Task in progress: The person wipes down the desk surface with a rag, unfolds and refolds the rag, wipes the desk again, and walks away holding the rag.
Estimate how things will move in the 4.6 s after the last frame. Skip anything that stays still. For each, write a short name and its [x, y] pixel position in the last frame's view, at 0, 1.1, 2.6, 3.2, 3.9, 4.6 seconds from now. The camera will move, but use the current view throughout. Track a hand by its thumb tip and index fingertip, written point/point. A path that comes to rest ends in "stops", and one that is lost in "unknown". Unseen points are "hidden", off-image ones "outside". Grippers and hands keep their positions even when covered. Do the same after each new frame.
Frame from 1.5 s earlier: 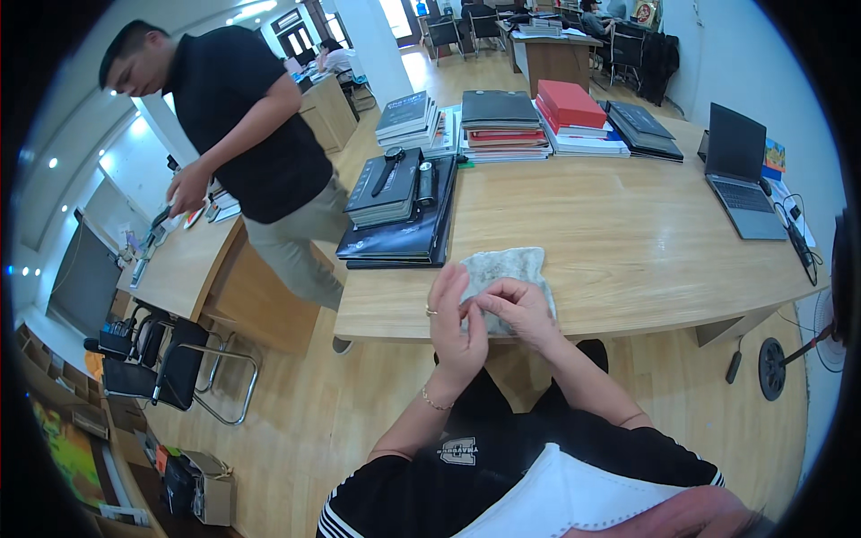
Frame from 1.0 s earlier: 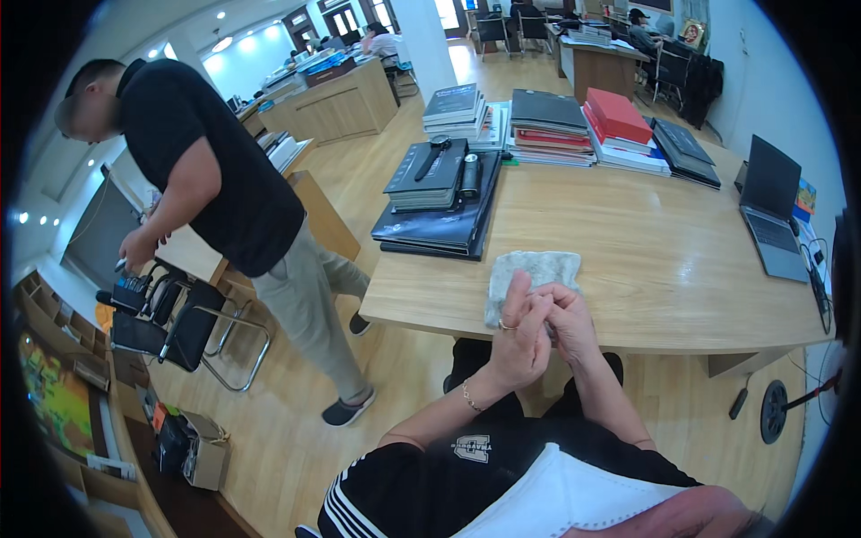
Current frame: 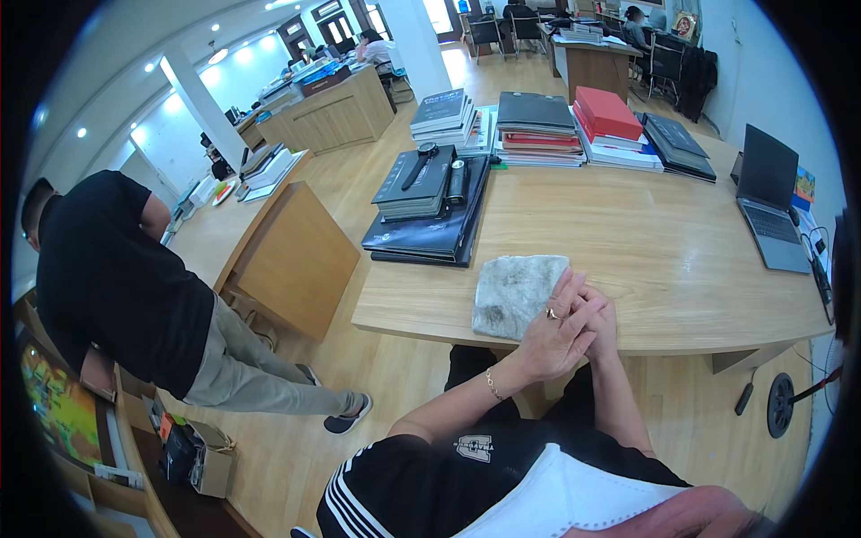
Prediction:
grey cleaning rag: [519, 296] [519, 296] [540, 293] [491, 303] [540, 280] [772, 308]
left hand: [591, 333]/[600, 300] [600, 351]/[606, 308] [528, 360]/[543, 311] [495, 335]/[505, 314] [563, 336]/[583, 319] [750, 346]/[756, 315]
right hand: [573, 298]/[565, 291] [568, 296]/[564, 299] [637, 327]/[646, 305] [689, 353]/[691, 341] [640, 517]/[631, 522] outside

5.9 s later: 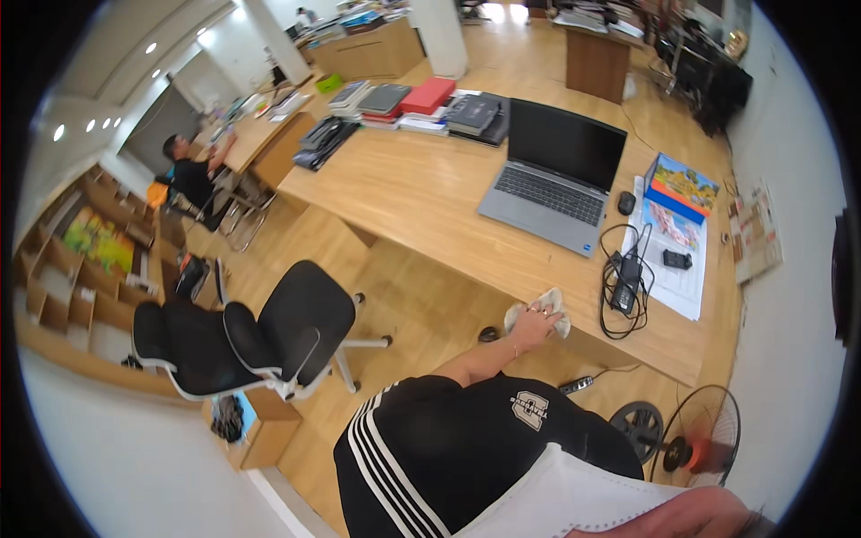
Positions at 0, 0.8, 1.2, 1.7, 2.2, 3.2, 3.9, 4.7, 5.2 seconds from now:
grey cleaning rag: [541, 316] [488, 414] [490, 447] [567, 485] [580, 482] [616, 519] [726, 525] [784, 456] [801, 376]
left hand: [553, 332]/[559, 315] [493, 400]/[500, 396] [503, 443]/[502, 431] [584, 478]/[587, 471] [589, 476]/[595, 468] [628, 503]/[637, 498] [733, 514]/[740, 507] [788, 435]/[795, 431] [810, 370]/[806, 371]
right hand: [599, 403]/[594, 405] [513, 388]/[488, 400] [523, 432]/[485, 435] [606, 493]/[576, 483] [618, 520]/[612, 510] outside outside [764, 456]/[759, 455] [803, 373]/[796, 369]

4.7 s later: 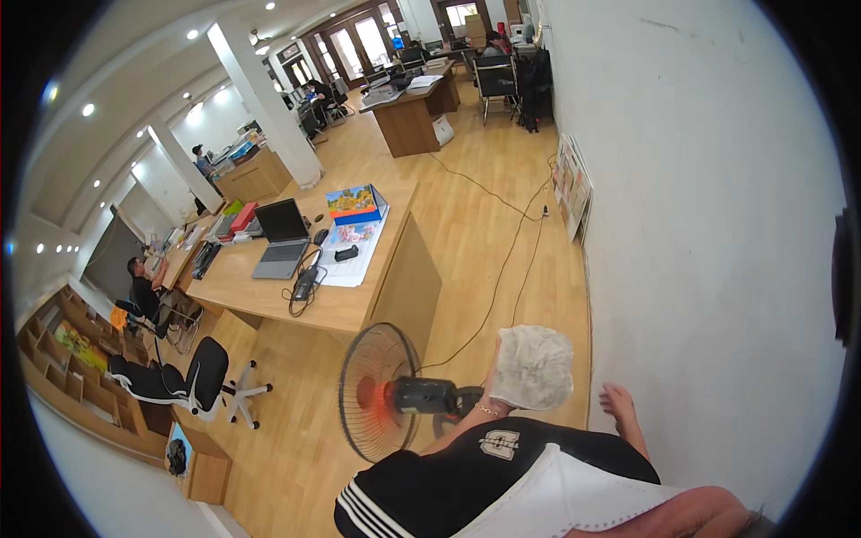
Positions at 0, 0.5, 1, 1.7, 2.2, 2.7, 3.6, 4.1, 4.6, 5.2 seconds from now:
grey cleaning rag: [533, 367] [558, 267] [539, 210] [489, 141] [496, 132] [450, 112] [388, 107] [372, 105] [351, 107] [352, 103]
left hand: [494, 336]/[528, 327] [542, 250]/[560, 257] [517, 192]/[511, 182] [469, 166]/[455, 160] unknown
right hand: [606, 388]/[602, 389] [575, 263]/[557, 266] [545, 191]/[531, 193] [482, 143]/[481, 143] [485, 131]/[489, 134] [452, 106]/[449, 107] [395, 100]/[386, 102] [379, 99]/[371, 101] [357, 101]/[349, 104] [359, 97]/[354, 99]

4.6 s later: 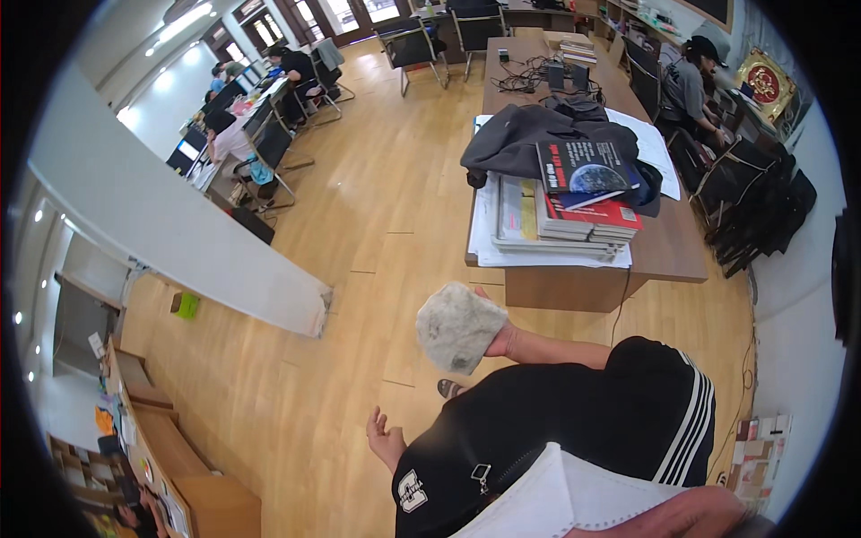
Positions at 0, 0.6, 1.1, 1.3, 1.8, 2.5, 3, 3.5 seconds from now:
grey cleaning rag: [459, 327] [418, 219] [376, 151] [382, 140] [400, 112] [378, 66] [398, 55] [387, 45]
left hand: [394, 429]/[377, 409] [347, 257]/[351, 232] [319, 215]/[317, 198] [312, 191]/[313, 177] [338, 128]/[343, 117] [350, 104]/[350, 99] [356, 66]/[358, 62] [346, 67]/[346, 66]
right hand: [478, 283]/[441, 299] [443, 192]/[418, 193] [397, 134]/[378, 136] [402, 124]/[386, 124] [421, 103]/[409, 100] [392, 59]/[381, 59] [406, 50]/[400, 49] [397, 39]/[389, 40]

